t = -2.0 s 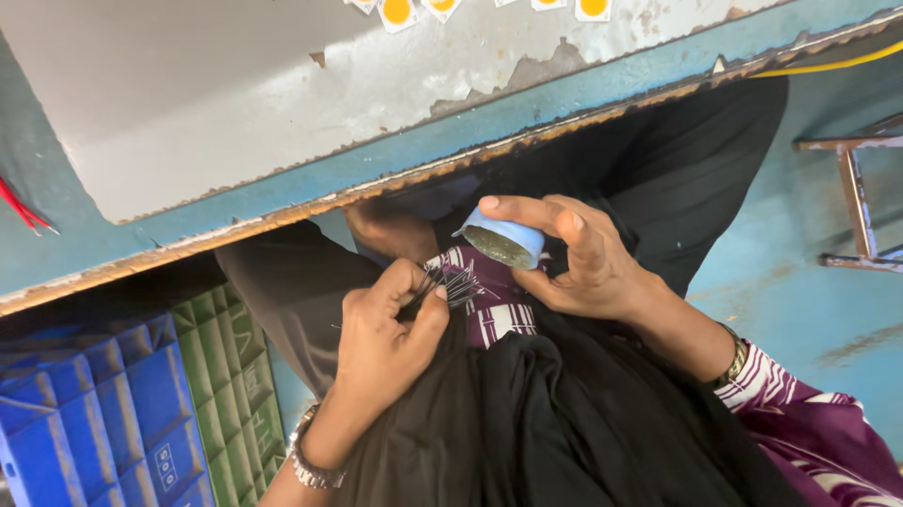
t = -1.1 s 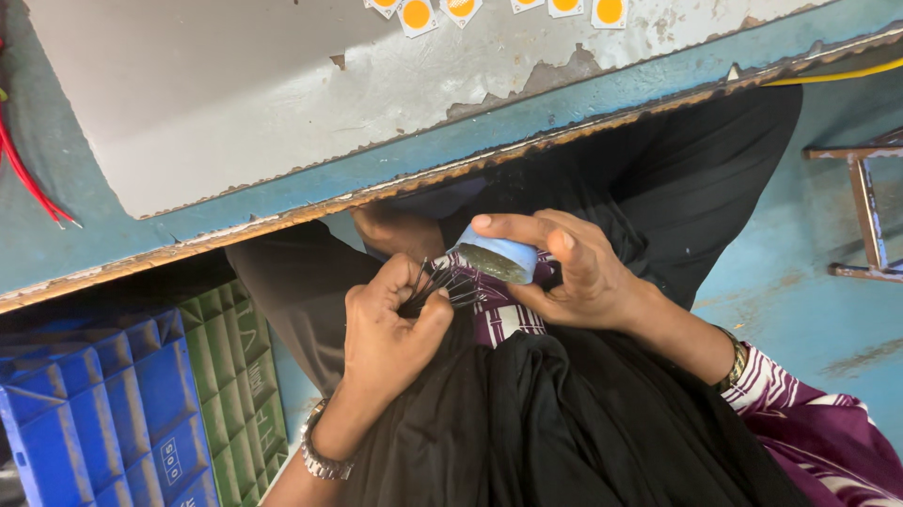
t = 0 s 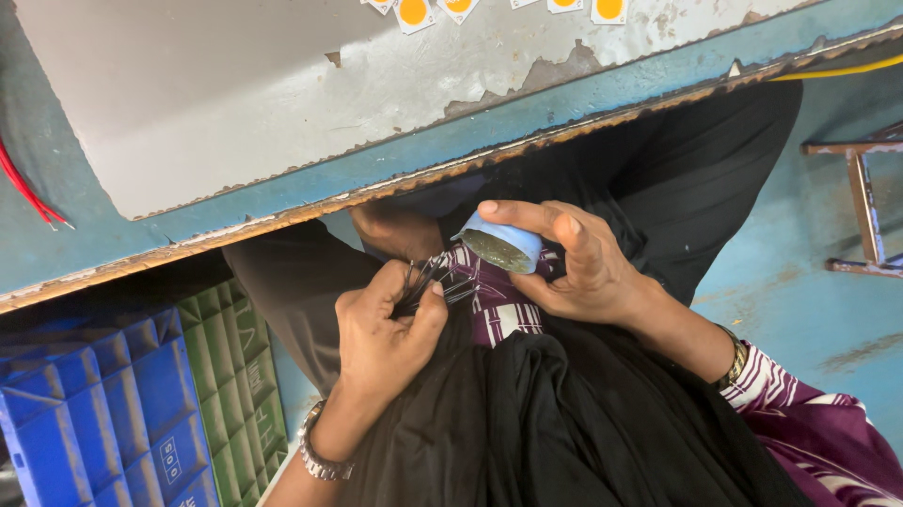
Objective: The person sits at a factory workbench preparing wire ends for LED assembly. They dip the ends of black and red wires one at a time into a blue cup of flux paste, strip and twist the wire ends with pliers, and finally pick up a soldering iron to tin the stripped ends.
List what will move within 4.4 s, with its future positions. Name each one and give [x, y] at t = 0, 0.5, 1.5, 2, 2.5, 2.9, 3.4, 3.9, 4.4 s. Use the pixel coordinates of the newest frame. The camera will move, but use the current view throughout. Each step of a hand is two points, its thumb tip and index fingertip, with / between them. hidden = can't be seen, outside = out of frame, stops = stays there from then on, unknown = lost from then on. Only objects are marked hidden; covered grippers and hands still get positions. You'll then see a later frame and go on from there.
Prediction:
small blue cup of flux paste: [501, 242] [495, 249] [503, 244] [510, 235] [505, 247] [498, 257] [493, 262] stops
left hand: [434, 283]/[420, 297] [434, 285]/[421, 304] [438, 283]/[425, 299] [440, 276]/[429, 286] [446, 287]/[421, 307] stops
right hand: [501, 260]/[577, 222] [495, 269]/[565, 229] [505, 260]/[580, 226] [515, 250]/[592, 212] [508, 263]/[585, 228] [500, 273]/[565, 241] [493, 278]/[560, 251] [500, 276]/[570, 238] [502, 280]/[566, 244]

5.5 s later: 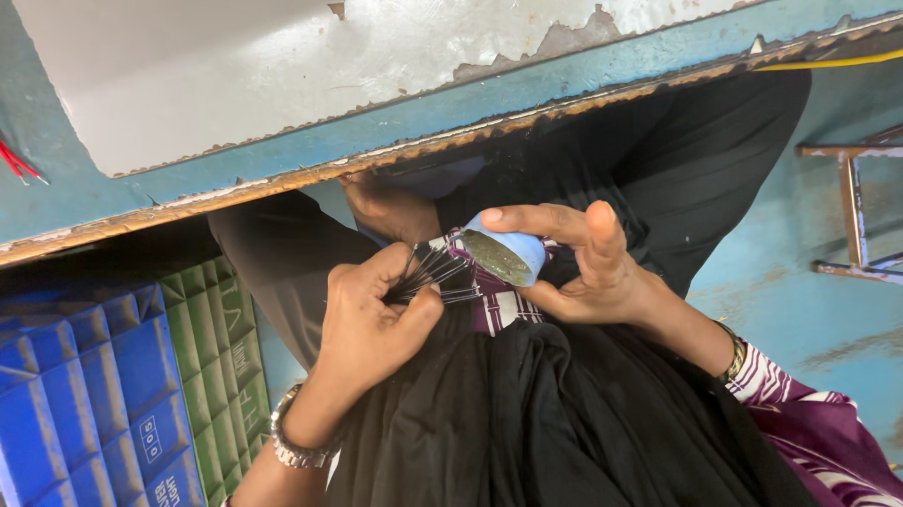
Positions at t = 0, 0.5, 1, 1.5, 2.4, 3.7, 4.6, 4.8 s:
bundle of short black wires: [411, 280] [421, 281] [406, 282] [411, 278] [406, 278] [390, 269] [393, 264] [396, 263]
left hand: [426, 286]/[407, 296] [433, 287]/[416, 291] [425, 286]/[400, 297] [434, 279]/[413, 291] [428, 276]/[409, 289] [417, 267]/[403, 284] [416, 259]/[415, 258] [419, 262]/[410, 273]
right hand: [508, 275]/[605, 203] [501, 284]/[585, 228] [504, 272]/[599, 197] [507, 271]/[594, 200] [507, 268]/[596, 193] [501, 262]/[577, 189] stops

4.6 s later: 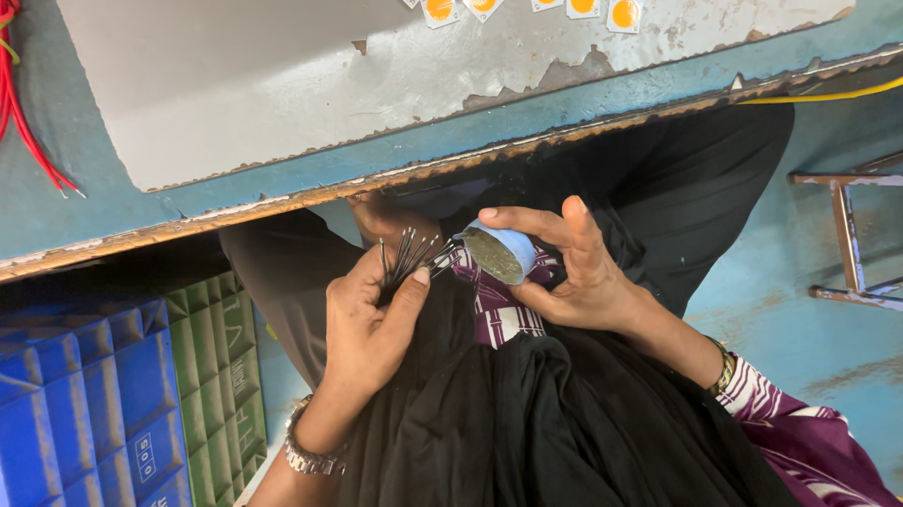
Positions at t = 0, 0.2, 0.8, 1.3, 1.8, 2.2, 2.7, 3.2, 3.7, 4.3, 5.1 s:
bundle of short black wires: [399, 275] [402, 275] [404, 280] [404, 287] [410, 280] [409, 274] [413, 276] [406, 280] [406, 281] [425, 281] [426, 279]
left hand: [421, 270]/[420, 270] [424, 274]/[416, 284] [428, 279]/[419, 287] [424, 287]/[402, 302] [436, 280]/[432, 273] [425, 275]/[423, 278] [425, 279]/[416, 288] [423, 278]/[411, 295] [422, 282]/[405, 302] [445, 286]/[447, 289] [450, 279]/[454, 284]
right hand: [508, 277]/[578, 199] [508, 277]/[578, 199] [510, 278]/[587, 198] [510, 279]/[583, 201] [505, 276]/[577, 199] [503, 275]/[574, 199] [504, 275]/[576, 201] [507, 278]/[573, 201] [502, 278]/[568, 206] [506, 284]/[594, 230] [502, 283]/[585, 229]

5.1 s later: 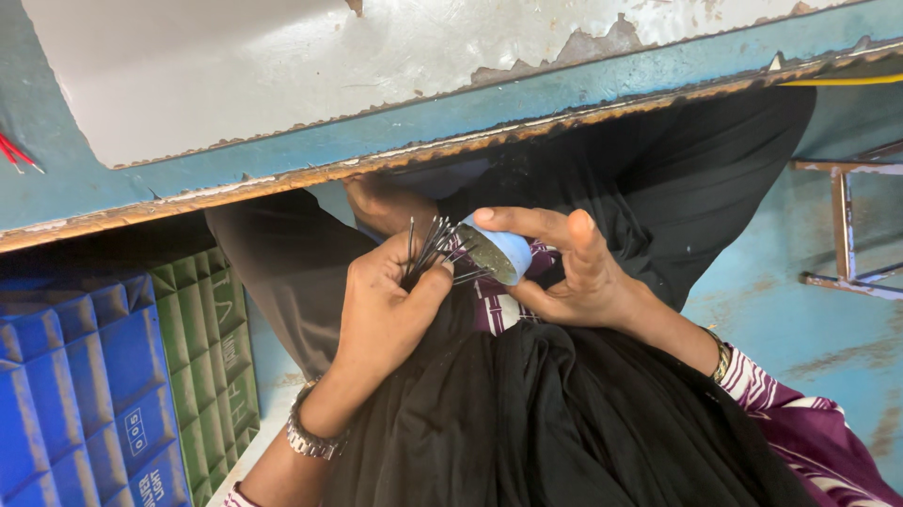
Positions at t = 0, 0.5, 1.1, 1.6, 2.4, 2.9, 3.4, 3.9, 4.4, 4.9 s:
small blue cup of flux paste: [494, 251] [502, 232] [514, 226] [511, 233] [507, 244] [505, 249] [517, 236] [531, 236] [521, 236] [515, 239]
bundle of short black wires: [419, 263] [406, 260] [418, 265] [423, 268] [419, 264] [421, 262] [400, 269] [396, 274] [400, 267] [416, 266]
left hand: [444, 264]/[448, 270] [431, 258]/[424, 269] [443, 259]/[423, 259] [451, 262]/[430, 254] [448, 256]/[423, 229] [451, 254]/[412, 202] [428, 260]/[390, 215] [423, 265]/[387, 220] [425, 261]/[394, 219] [442, 265]/[411, 216]
right hand: [497, 269]/[588, 218] [509, 261]/[610, 173] [518, 256]/[636, 142] [514, 263]/[635, 158] [510, 267]/[628, 198] [512, 272]/[625, 201] [521, 261]/[644, 183] [535, 263]/[660, 186] [521, 264]/[642, 187] [515, 267]/[637, 185]

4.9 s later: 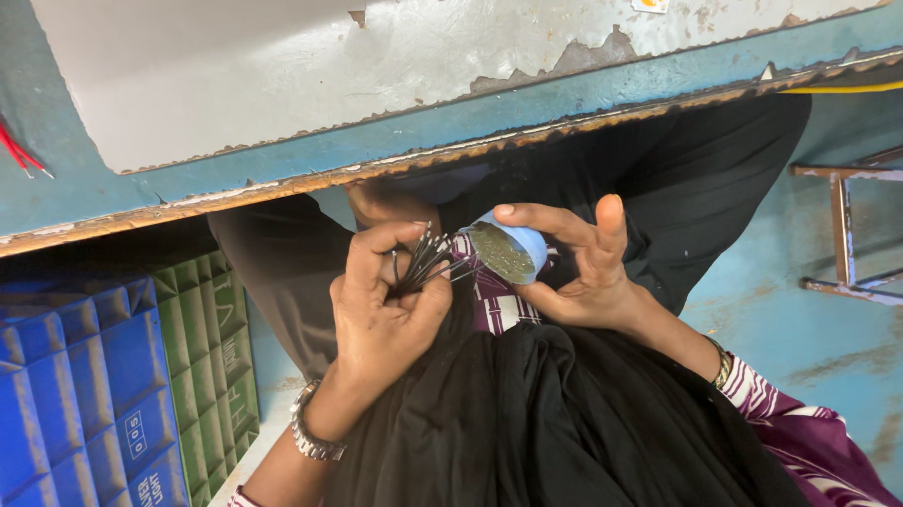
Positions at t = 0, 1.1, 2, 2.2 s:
bundle of short black wires: [413, 273] [424, 273] [436, 259] [436, 259]
left hand: [439, 272]/[409, 226] [449, 268]/[422, 220] [470, 258]/[430, 187] [471, 257]/[430, 186]

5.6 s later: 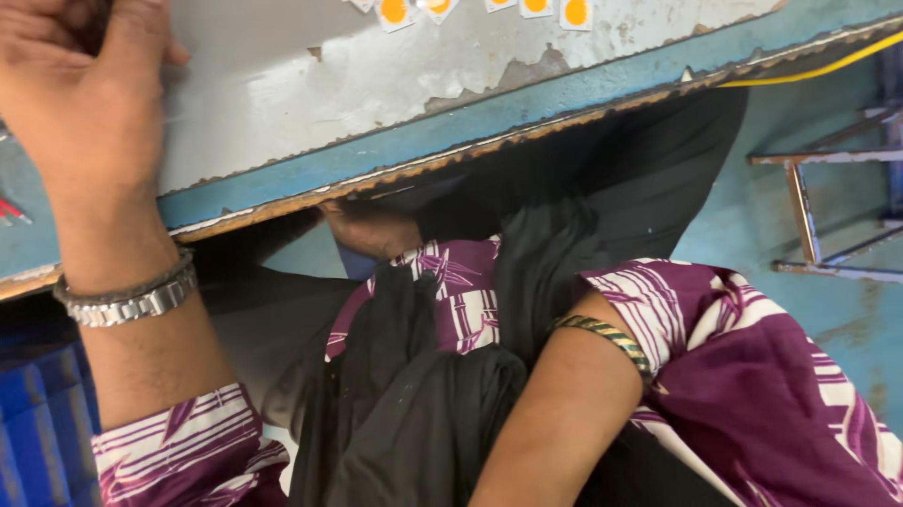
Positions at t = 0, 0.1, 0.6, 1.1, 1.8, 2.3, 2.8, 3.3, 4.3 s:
bundle of short black wires: [93, 25] [98, 5] [107, 47] [115, 63] [248, 134] [253, 121] [285, 99] [278, 101] outside
white square LED chip with yellow centre: [439, 4] [439, 4] [439, 4] [439, 4] [452, 22] [450, 43] [464, 23] [458, 29] [434, 36]
left hand: [145, 23]/[156, 35] [143, 25]/[150, 43] [167, 41]/[192, 71] [177, 32]/[157, 34] [345, 141]/[335, 117] [350, 129]/[337, 102] [371, 104]/[359, 71] [365, 106]/[352, 77] outside

